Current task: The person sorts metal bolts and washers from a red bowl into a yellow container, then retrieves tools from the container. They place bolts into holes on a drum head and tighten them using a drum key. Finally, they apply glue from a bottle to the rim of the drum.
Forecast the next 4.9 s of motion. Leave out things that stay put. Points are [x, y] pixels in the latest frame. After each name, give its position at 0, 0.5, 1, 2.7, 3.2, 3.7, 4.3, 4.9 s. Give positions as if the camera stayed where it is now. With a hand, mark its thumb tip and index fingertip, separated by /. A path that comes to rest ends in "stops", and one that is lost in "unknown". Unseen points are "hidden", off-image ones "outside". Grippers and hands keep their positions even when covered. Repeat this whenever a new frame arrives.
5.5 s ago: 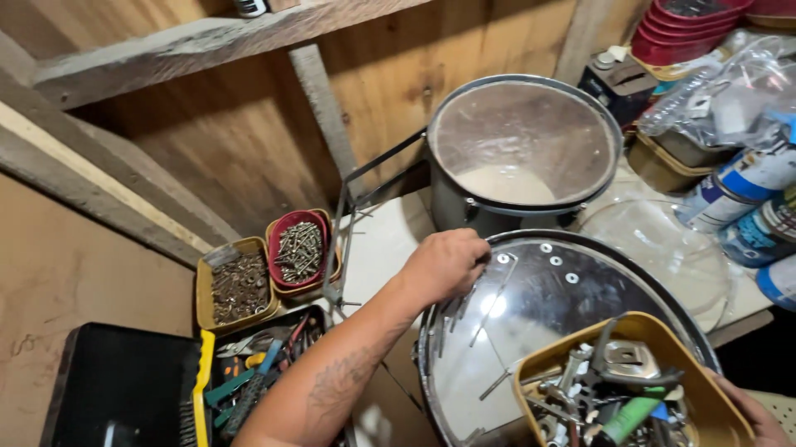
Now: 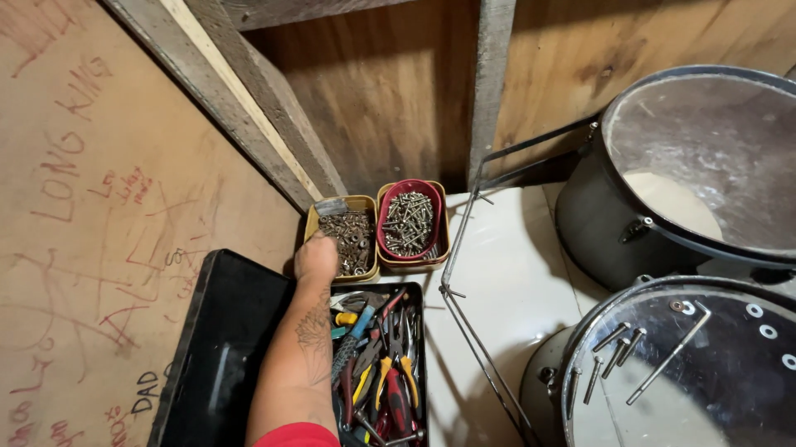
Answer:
yellow container of tools: hidden hidden hidden [335, 210] [340, 219] [351, 226] [351, 239] [351, 239]
left hand: [325, 251]/[335, 252] [343, 242]/[338, 239] [425, 268]/[426, 256] [321, 267]/[326, 278] [327, 248]/[336, 255] [360, 262]/[353, 278] [763, 402]/[751, 382] [695, 307]/[675, 298]

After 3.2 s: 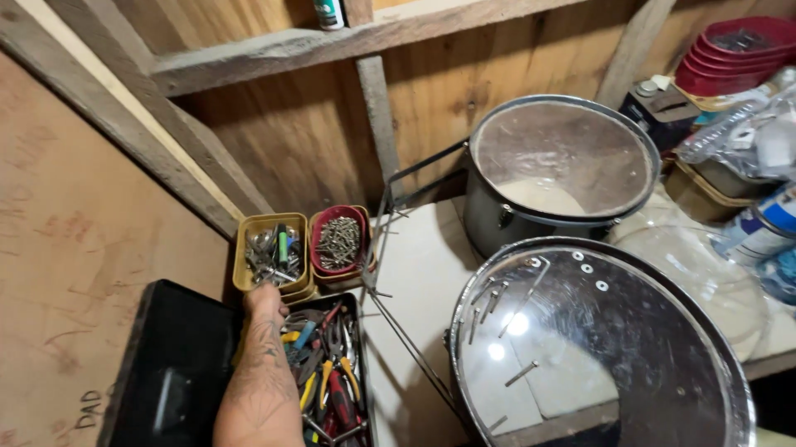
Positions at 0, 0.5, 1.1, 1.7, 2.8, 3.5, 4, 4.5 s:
small metal washer: [602, 286] [602, 286] [602, 286] [602, 286] hidden [558, 296] [556, 290] hidden
left hand: [263, 280]/[273, 286] [290, 281]/[286, 299] [580, 317]/[572, 306] [540, 264]/[529, 261] [518, 287]/[517, 273] [572, 304]/[568, 292] [588, 305]/[591, 298] [591, 314]/[587, 303]

